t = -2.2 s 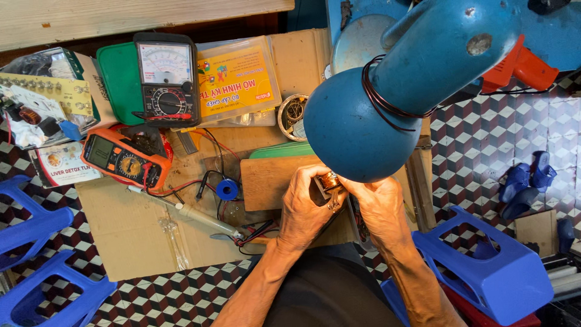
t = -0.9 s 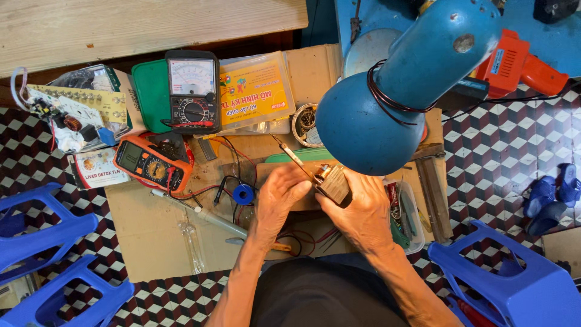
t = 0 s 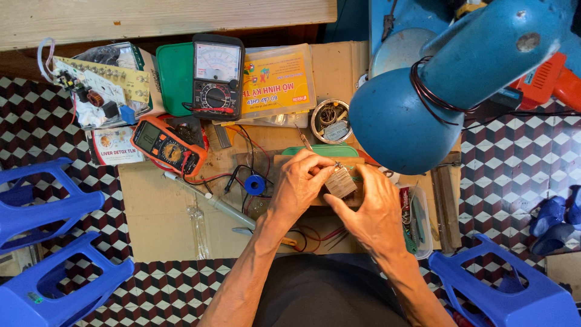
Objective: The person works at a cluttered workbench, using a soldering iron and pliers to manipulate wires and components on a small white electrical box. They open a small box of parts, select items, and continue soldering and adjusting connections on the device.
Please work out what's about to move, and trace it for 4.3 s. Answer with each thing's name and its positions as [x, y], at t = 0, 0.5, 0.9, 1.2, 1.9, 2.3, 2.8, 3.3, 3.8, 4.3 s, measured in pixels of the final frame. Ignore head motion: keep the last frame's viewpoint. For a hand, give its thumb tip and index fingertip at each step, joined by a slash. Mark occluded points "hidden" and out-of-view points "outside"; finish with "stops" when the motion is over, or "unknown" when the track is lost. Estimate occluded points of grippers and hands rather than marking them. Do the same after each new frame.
left hand: [331, 169]/[330, 162] [330, 167]/[328, 161] [328, 165]/[325, 164] [327, 164]/[325, 162] [327, 164]/[326, 162] [328, 167]/[327, 163] [328, 169]/[329, 163] [328, 168]/[326, 161] [325, 168]/[326, 161] [330, 184]/[317, 177]
right hand: [329, 199]/[360, 164] [347, 164]/[345, 158] [340, 164]/[341, 160] [337, 162]/[340, 162] [340, 161]/[340, 167] [340, 158]/[341, 163] [360, 166]/[358, 158] [347, 183]/[356, 165] [340, 182]/[353, 162] [328, 194]/[351, 170]

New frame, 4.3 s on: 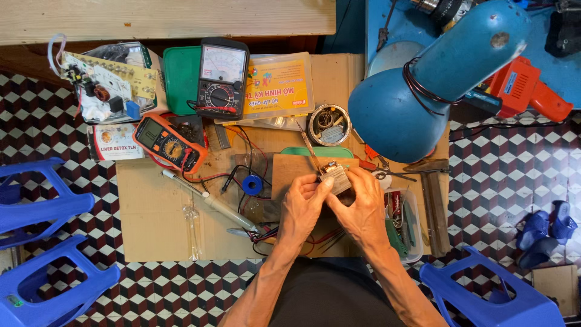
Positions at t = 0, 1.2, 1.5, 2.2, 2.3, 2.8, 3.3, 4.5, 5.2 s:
small electric motor with long shaft: [336, 178] [357, 182] [350, 186] stops
left hand: [329, 182]/[316, 177] [349, 186]/[347, 171] [323, 183]/[317, 168] [330, 174]/[330, 165] [333, 173]/[334, 167] [332, 170]/[335, 167] [331, 174]/[335, 168] [334, 169]/[333, 167] [329, 170]/[330, 169]
right hand: [327, 193]/[349, 170] [346, 193]/[366, 173] [337, 190]/[360, 178] stops

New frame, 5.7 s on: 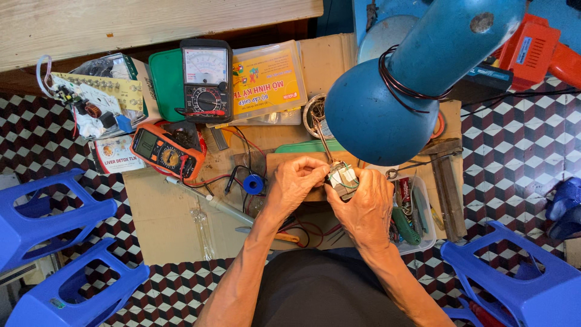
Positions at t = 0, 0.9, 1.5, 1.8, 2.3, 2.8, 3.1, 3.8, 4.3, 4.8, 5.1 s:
small electric motor with long shaft: [343, 179] [345, 183] [347, 182] [347, 183] [349, 183] [343, 178] [353, 158] stops
left hand: [326, 169]/[326, 167] [327, 171]/[328, 168] [327, 176]/[326, 172] [327, 177]/[327, 170] [327, 179]/[328, 169] [284, 237]/[283, 242] [268, 238]/[266, 242] [274, 239]/[271, 233] [285, 285]/[270, 278] [292, 286]/[290, 278] [290, 271]/[301, 278]
right hand: [328, 188]/[353, 174] [328, 188]/[352, 175] [328, 187]/[353, 174] [330, 188]/[352, 173] [331, 189]/[355, 176] [323, 199]/[345, 171] [389, 224]/[403, 219] [374, 257]/[375, 253] [404, 219]/[415, 203] [420, 207]/[426, 191] [407, 214]/[413, 192]

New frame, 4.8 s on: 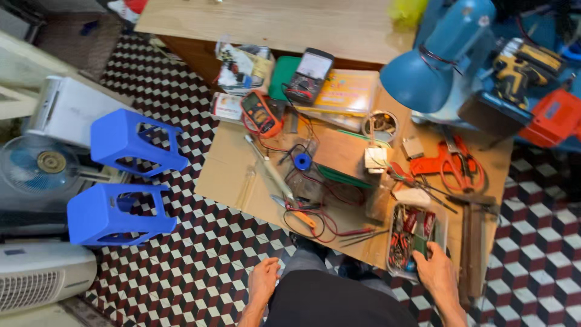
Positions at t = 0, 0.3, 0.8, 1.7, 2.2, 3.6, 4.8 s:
green utility knife: [420, 242] [420, 242] [420, 242] [420, 242] [420, 242] [420, 242] [450, 247]
left hand: [275, 263]/[276, 260] [281, 243]/[286, 259] [268, 220]/[270, 218] [249, 171]/[244, 161] [239, 155]/[240, 138] [276, 149]/[296, 157] [339, 212]/[342, 216]
right hand: [416, 251]/[427, 244] [402, 257]/[415, 242] [374, 249]/[385, 239] [316, 239]/[328, 232] [296, 210]/[307, 199] [350, 238]/[358, 238] [436, 250]/[443, 262]

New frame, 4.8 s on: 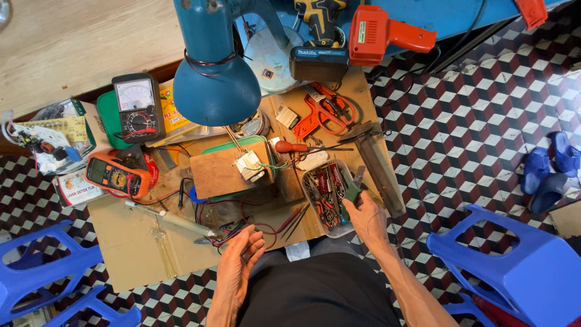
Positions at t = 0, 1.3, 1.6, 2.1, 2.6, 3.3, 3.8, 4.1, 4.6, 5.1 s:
green utility knife: [353, 191] [330, 214] stops
small flat gray metal piece: hidden [244, 135] [244, 135] [244, 135] [238, 115] [247, 114] hidden hidden hidden hidden
left hand: [241, 234]/[252, 229] [179, 157]/[177, 149] [200, 132]/[198, 123] [210, 136]/[215, 126] [211, 132]/[210, 128] [215, 132]/[215, 120] [224, 133]/[231, 119] [225, 134]/[227, 128] [152, 189]/[151, 175] [216, 229]/[222, 223]
right hand: [344, 202]/[356, 205] [264, 135]/[268, 134] [238, 125]/[240, 116] [237, 128]/[244, 126] [251, 119]/[243, 112] [266, 140]/[263, 125] [276, 139]/[279, 134] [264, 130]/[267, 127] [246, 115]/[248, 114] [312, 178]/[316, 193]

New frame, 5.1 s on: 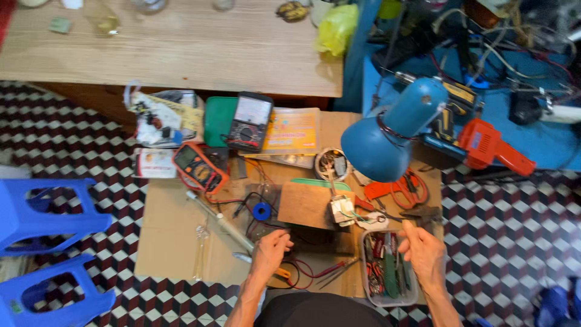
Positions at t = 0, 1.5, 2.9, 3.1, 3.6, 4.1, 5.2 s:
white Liver Detox box: [157, 163] [166, 153] [298, 189] [304, 187] [309, 183] [301, 199] [262, 217]
left hand: [286, 235]/[288, 232] [154, 169]/[143, 133] [307, 220]/[269, 176] [297, 220]/[276, 182] [254, 187]/[283, 192] [266, 193]/[294, 188] [224, 216]/[255, 195]
right hand: [406, 223]/[399, 237] [283, 236]/[282, 243] [316, 197]/[314, 184] [302, 196]/[322, 186] [275, 202]/[322, 184] [281, 213]/[324, 191] [242, 238]/[278, 201]

